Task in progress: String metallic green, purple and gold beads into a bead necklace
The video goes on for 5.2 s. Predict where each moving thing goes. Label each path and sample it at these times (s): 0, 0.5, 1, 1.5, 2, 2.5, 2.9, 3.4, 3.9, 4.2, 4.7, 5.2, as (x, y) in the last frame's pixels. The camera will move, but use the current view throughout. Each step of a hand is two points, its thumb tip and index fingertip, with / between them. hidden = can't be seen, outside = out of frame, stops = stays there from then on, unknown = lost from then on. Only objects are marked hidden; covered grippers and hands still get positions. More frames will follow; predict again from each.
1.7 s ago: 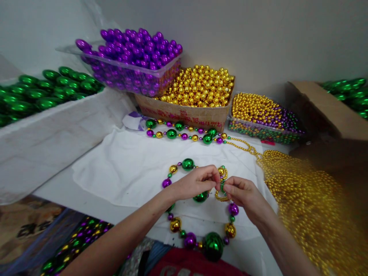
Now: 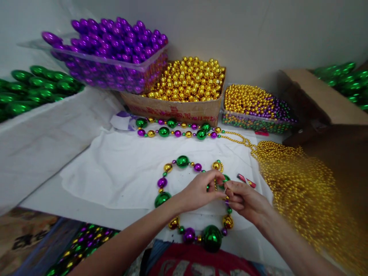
green, purple and gold bead necklace: (194, 205) (196, 205) (198, 203) (202, 204) (202, 202) (196, 198) (202, 199) (197, 197) (194, 200) (192, 201) (191, 199) (192, 197)
left hand: (224, 195)/(224, 183) (223, 186)/(220, 189) (222, 179)/(218, 179) (218, 185)/(214, 191) (214, 189)/(214, 195) (198, 201)/(197, 206) (189, 163)/(186, 173) (168, 128)/(163, 142) (180, 155)/(175, 162) (184, 166)/(180, 173) (205, 179)/(207, 182) (213, 213)/(216, 218)
right hand: (227, 186)/(229, 190) (221, 188)/(225, 193) (226, 202)/(225, 209) (216, 182)/(211, 185) (218, 183)/(217, 188) (235, 194)/(237, 201) (244, 155)/(247, 164) (240, 116)/(247, 130) (224, 145)/(231, 151) (211, 172)/(214, 179) (211, 178)/(207, 180) (224, 209)/(226, 218)

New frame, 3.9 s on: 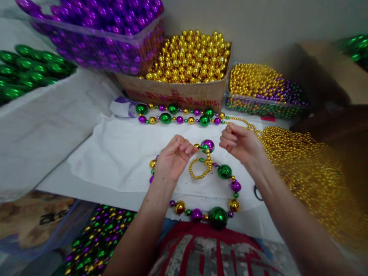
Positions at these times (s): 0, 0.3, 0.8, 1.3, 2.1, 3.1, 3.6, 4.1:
green, purple and gold bead necklace: (198, 182) (196, 183) (195, 182) (196, 180) (216, 172) (189, 176) (193, 170) (194, 173)
left hand: (182, 138)/(177, 145) (186, 149)/(183, 157) (208, 163)/(210, 166) (216, 194)/(220, 199) (196, 125)/(196, 137) (211, 156)/(210, 161) (221, 152)/(219, 157) (232, 151)/(227, 155)
right hand: (230, 126)/(237, 133) (214, 156)/(218, 162) (214, 161)/(210, 164) (228, 191)/(230, 198) (228, 146)/(221, 153) (222, 175)/(221, 181) (232, 170)/(227, 174) (231, 171)/(228, 175)

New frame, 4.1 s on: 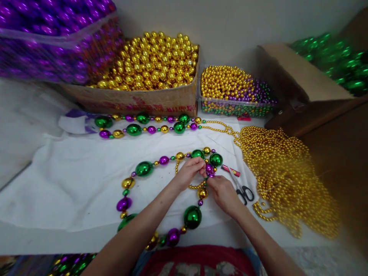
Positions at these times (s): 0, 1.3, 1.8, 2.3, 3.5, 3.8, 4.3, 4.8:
green, purple and gold bead necklace: (168, 195) (166, 200) (145, 221) (138, 202) (177, 200) (172, 204) (139, 207) hidden
left hand: (207, 164)/(203, 169) (175, 193)/(173, 199) (161, 170)/(158, 180) (66, 100)/(60, 117) (168, 187)/(165, 195) (172, 197)/(168, 207) unknown
right hand: (211, 184)/(209, 189) (196, 209)/(191, 207) unknown

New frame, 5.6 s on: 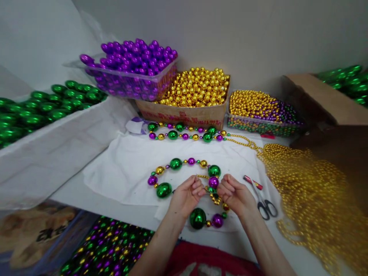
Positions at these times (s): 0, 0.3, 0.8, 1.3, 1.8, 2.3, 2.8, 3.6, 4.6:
green, purple and gold bead necklace: (193, 190) (193, 190) (198, 190) (203, 208) (199, 206) hidden hidden hidden (200, 192)
left hand: (198, 176)/(196, 180) (203, 182)/(200, 185) (222, 192)/(221, 200) (189, 137)/(184, 148) (196, 168)/(192, 179) unknown
right hand: (227, 175)/(230, 180) (232, 183)/(234, 187) (236, 186)/(239, 189) (237, 131)/(239, 139) (227, 165)/(231, 172) unknown

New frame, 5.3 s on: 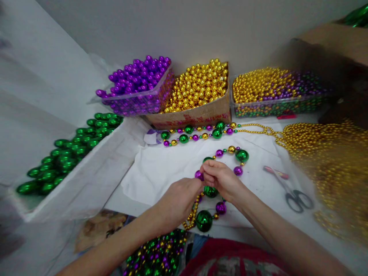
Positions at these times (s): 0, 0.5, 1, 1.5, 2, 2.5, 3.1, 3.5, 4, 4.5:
green, purple and gold bead necklace: (214, 189) (211, 191) (215, 190) (214, 192) (211, 193) (214, 189) (181, 181) hidden hidden (203, 195)
left hand: (199, 191)/(199, 199) (192, 172)/(191, 180) (202, 206)/(206, 209) (203, 215)/(201, 222) (199, 185)/(196, 195) (223, 216)/(210, 227) (195, 78)/(168, 96) unknown
right hand: (202, 165)/(205, 172) (208, 176)/(209, 183) (212, 170)/(213, 174) (203, 173)/(204, 181) (217, 179)/(219, 187) (225, 200)/(235, 213) (192, 82)/(200, 93) unknown

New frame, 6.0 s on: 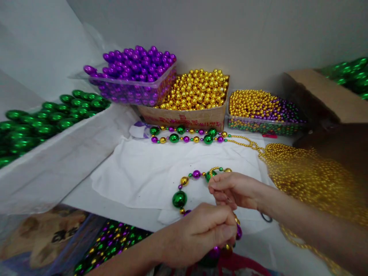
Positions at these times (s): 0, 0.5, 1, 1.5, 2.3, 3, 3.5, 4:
green, purple and gold bead necklace: (207, 201) (215, 213) (220, 205) (221, 215) (216, 199) (213, 193) (213, 193) (208, 187)
left hand: (238, 228)/(230, 248) (210, 208)/(208, 223) outside (206, 187)/(202, 194) (199, 207)/(196, 212) (220, 236)/(223, 235) (220, 216)/(215, 219) (206, 199)/(208, 205)
right hand: (210, 186)/(213, 193) (245, 213)/(250, 229) (232, 204)/(236, 216) (231, 208)/(233, 224) (220, 219)/(223, 224) (224, 211)/(223, 216) (231, 214)/(228, 215) (205, 202)/(201, 193)

